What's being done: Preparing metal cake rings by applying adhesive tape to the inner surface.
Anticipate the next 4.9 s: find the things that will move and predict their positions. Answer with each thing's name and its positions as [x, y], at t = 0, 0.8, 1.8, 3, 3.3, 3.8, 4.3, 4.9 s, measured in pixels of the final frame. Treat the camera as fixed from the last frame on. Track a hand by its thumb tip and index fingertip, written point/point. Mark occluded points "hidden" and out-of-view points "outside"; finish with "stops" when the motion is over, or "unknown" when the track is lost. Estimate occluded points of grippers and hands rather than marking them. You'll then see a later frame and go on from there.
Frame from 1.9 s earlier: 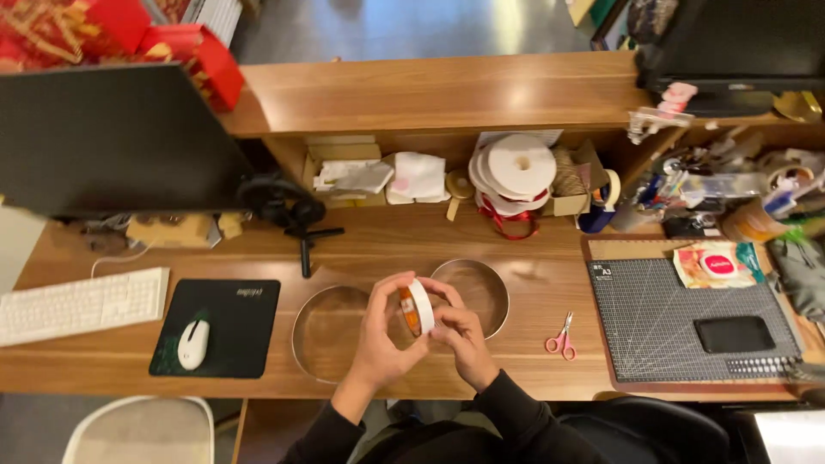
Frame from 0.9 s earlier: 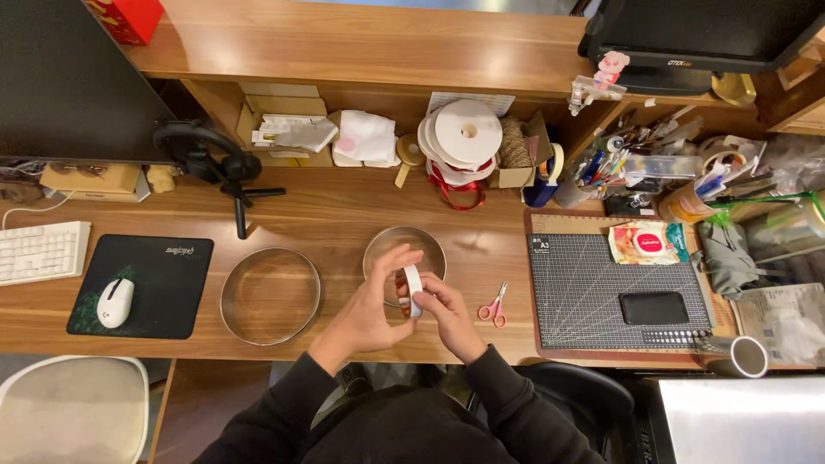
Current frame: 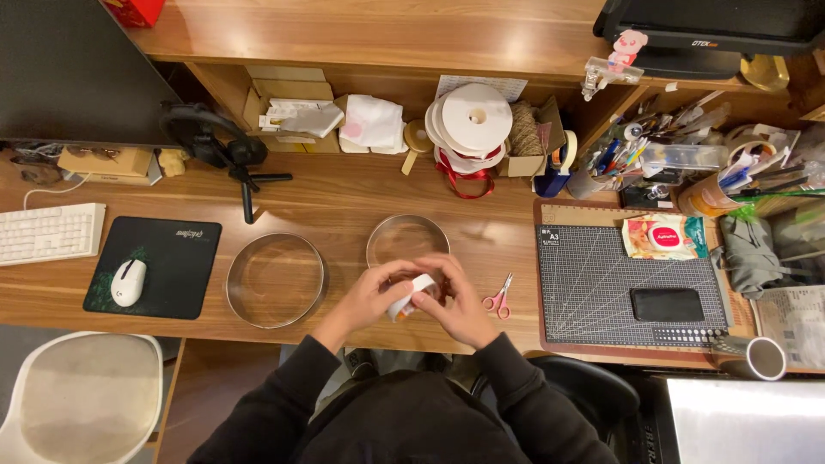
white double-sided tape roll: [411, 296] [420, 267] [420, 270] [423, 313] [421, 308] [412, 296] [408, 304] [410, 312]
small pink scissors: [499, 299] [499, 299] [499, 299] [499, 299] [499, 299] [501, 298] [507, 311] [452, 307]
left hand: [411, 286]/[423, 272] [420, 276]/[415, 268] [414, 277]/[413, 268] [419, 295]/[419, 287] [417, 286]/[417, 286] [403, 273]/[406, 273] [405, 274]/[407, 275] [408, 277]/[410, 281]
right hand: [409, 293]/[415, 259] [414, 288]/[432, 286] [403, 294]/[426, 294] [417, 322]/[421, 321] [419, 320]/[417, 316] [492, 309]/[510, 316] [514, 319]/[520, 312] [451, 327]/[464, 315]

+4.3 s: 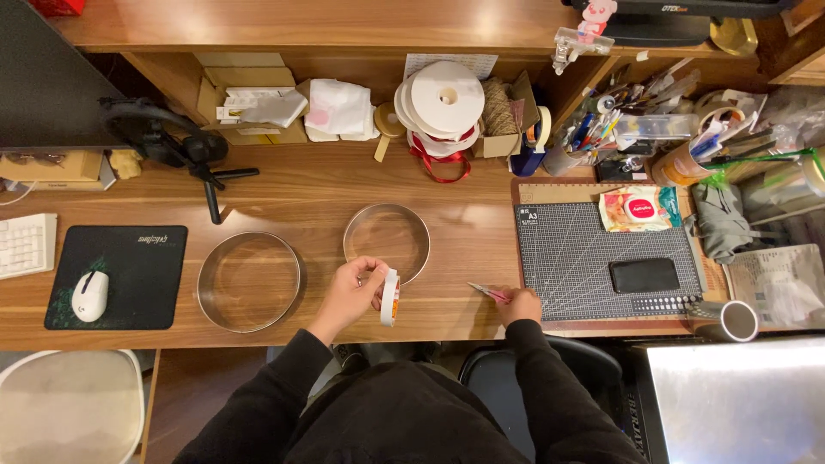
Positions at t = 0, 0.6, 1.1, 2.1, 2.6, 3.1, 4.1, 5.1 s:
white double-sided tape roll: [389, 298] [391, 306] [391, 313] [392, 328] [408, 304] [409, 318] [397, 356] [398, 350]
small pink scissors: [491, 294] [434, 298] [435, 299] [431, 302] [429, 292] [441, 291] [455, 334] [430, 338]
small white tape piece: hidden hidden hidden [399, 288] [387, 271] [380, 283] [362, 313] [366, 318]
left hand: [384, 267]/[387, 268] [387, 271]/[390, 274] [387, 277]/[391, 281] [387, 279]/[392, 283] [375, 266]/[391, 270] [390, 301]/[407, 292] [351, 298]/[394, 307] [357, 307]/[390, 297]
right hand: [498, 301]/[504, 294] [434, 318]/[447, 304] [437, 322]/[451, 303] [441, 316]/[450, 305] [404, 305]/[425, 287] [409, 306]/[433, 292] [445, 363]/[461, 341] [419, 369]/[425, 332]

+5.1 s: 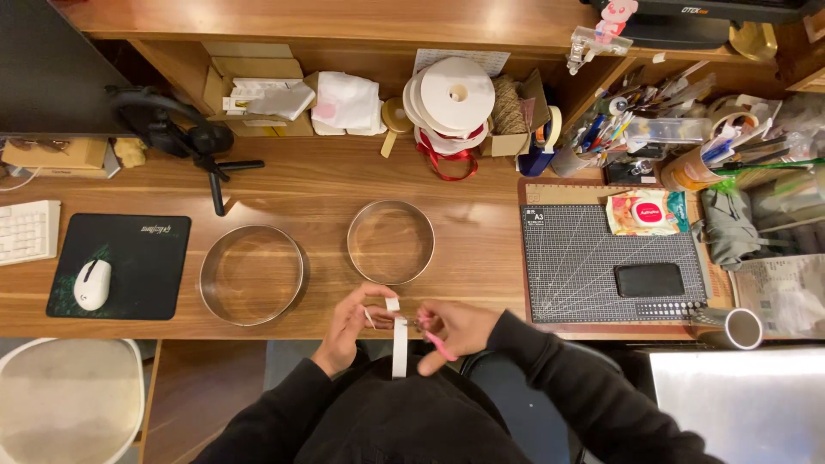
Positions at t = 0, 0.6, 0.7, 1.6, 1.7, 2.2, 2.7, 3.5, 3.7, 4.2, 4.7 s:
white double-sided tape roll: [400, 349] [496, 294] [589, 291] [739, 333] stops
small pink scissors: [433, 340] [538, 302] [628, 306] [582, 285] [560, 275] [512, 179] [500, 179] [500, 179] [500, 176] [514, 162] [555, 95]
small white tape piece: [369, 317] [385, 275] [399, 261] [455, 259] [450, 260] [372, 282] [387, 285] [410, 310] [401, 307] [396, 303] [394, 304]
small white tape piece: [392, 304] [416, 250] [430, 240] [456, 246] [451, 245] [369, 266] [399, 258] [478, 210] [495, 200] [533, 177] [577, 115]
left hand: [360, 307]/[394, 296] [391, 270]/[413, 250] [400, 255]/[426, 239] [452, 253]/[457, 247] [447, 252]/[451, 245] [364, 275]/[367, 267] [381, 278]/[392, 251] [409, 303]/[401, 292] [403, 297]/[398, 287] [396, 295]/[396, 286] [395, 294]/[394, 288]
right hand: [420, 370]/[427, 332] [523, 301]/[533, 296] [614, 310]/[609, 307] [567, 289]/[589, 310] [541, 274]/[565, 296] [504, 179]/[503, 187] [409, 249]/[393, 273] [479, 241]/[496, 224] [497, 207]/[508, 194] [515, 181]/[536, 181] [562, 112]/[575, 120]

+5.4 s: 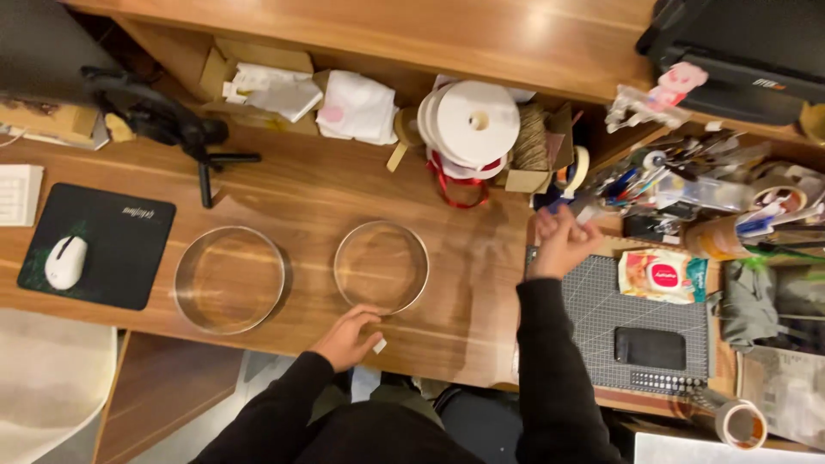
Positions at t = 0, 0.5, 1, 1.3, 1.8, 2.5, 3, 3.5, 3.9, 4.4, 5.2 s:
small white tape piece: [379, 345] [363, 337] [351, 343] [352, 344] [355, 332] [359, 317] [357, 320] [358, 320] [357, 328] [353, 329] hidden
small white tape piece: [585, 214] hidden hidden hidden [399, 273] [396, 281] [382, 294] [382, 292] [379, 301] [382, 298] hidden
left hand: [382, 334]/[381, 323] [365, 329]/[368, 312] [355, 334]/[359, 323] [349, 340]/[356, 329] [362, 348]/[371, 335] [356, 306]/[368, 290] [355, 308]/[367, 294] [355, 309]/[368, 295] [360, 316]/[370, 298] [355, 318]/[365, 303] [335, 346]/[357, 311]
right hand: [565, 211]/[588, 222] [407, 303]/[413, 278] [407, 315]/[407, 286] [395, 310]/[398, 288] [396, 300]/[405, 277] [401, 282]/[402, 283] [386, 292]/[389, 293] [384, 291]/[390, 289] [378, 296]/[387, 288] [386, 313]/[395, 300] [400, 305]/[406, 300]

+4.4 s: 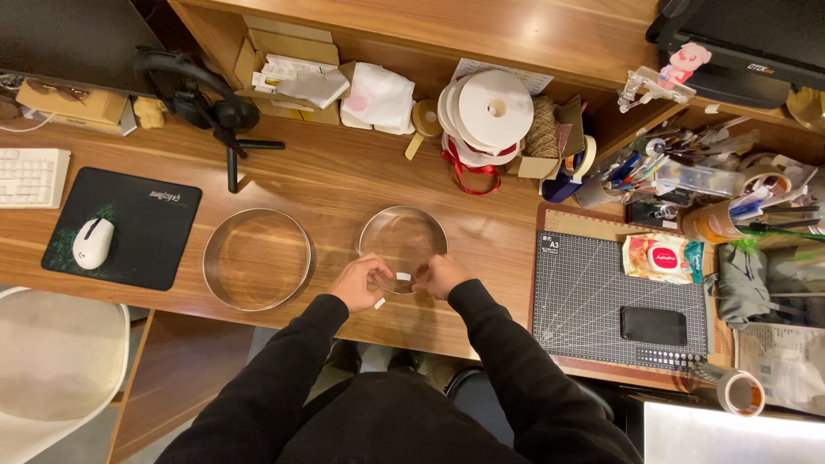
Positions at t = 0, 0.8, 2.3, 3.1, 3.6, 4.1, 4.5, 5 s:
smaller metal cake ring: [402, 249] [403, 251] [400, 254] [394, 253] [414, 231] stops
larger metal cake ring: [256, 259] [256, 259] [256, 259] [256, 259] [257, 260] [250, 258] [263, 259] [293, 257]
small white tape piece: [379, 303] hidden hidden [361, 311] [319, 295] [307, 289] [308, 267] [319, 257]
left hand: [381, 292]/[390, 278] [363, 318]/[383, 285] [368, 312]/[376, 289] [365, 303]/[367, 266] [313, 289]/[309, 268] [293, 284]/[270, 265] [261, 319]/[251, 292] [286, 310]/[291, 306]
right hand: [408, 290]/[416, 278] [422, 281]/[427, 278] [412, 291]/[412, 295] [407, 296]/[408, 295] [416, 277]/[422, 276] [317, 281]/[311, 298] [309, 274]/[316, 265] [331, 287]/[324, 259]

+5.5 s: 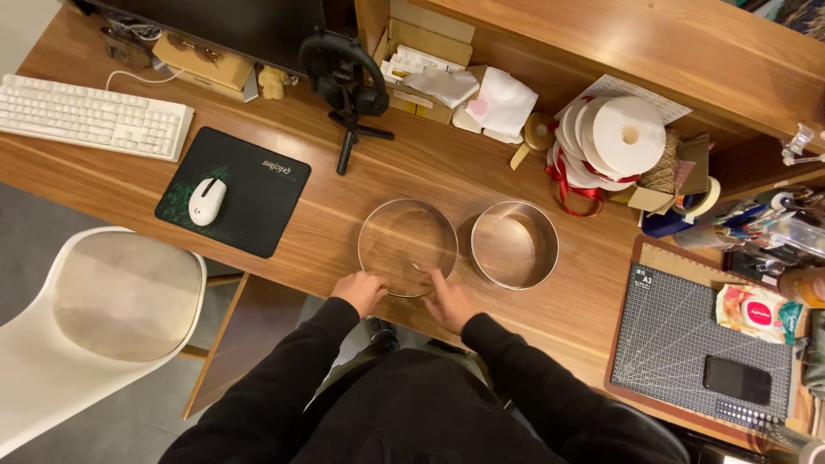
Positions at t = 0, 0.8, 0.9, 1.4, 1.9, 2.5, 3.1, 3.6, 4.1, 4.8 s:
small white tape piece: [416, 266] [439, 254] [438, 254] [442, 252] [442, 248] [442, 246] [436, 241] hidden hidden [418, 269]
left hand: [386, 292]/[384, 291] [385, 286]/[377, 291] [393, 290]/[377, 296] [405, 280]/[400, 277] [392, 290]/[399, 296] [376, 263]/[374, 258] [397, 284]/[396, 284] [392, 298]/[395, 295] [403, 301]/[407, 300] [400, 305]/[395, 296]
right hand: [421, 301]/[422, 275] [437, 284]/[441, 258] [436, 287]/[441, 259] [439, 282]/[446, 254] [443, 275]/[445, 251] [447, 275]/[445, 249] [437, 269]/[436, 242] [436, 281]/[429, 255] [434, 285]/[428, 256] [434, 294]/[424, 270]

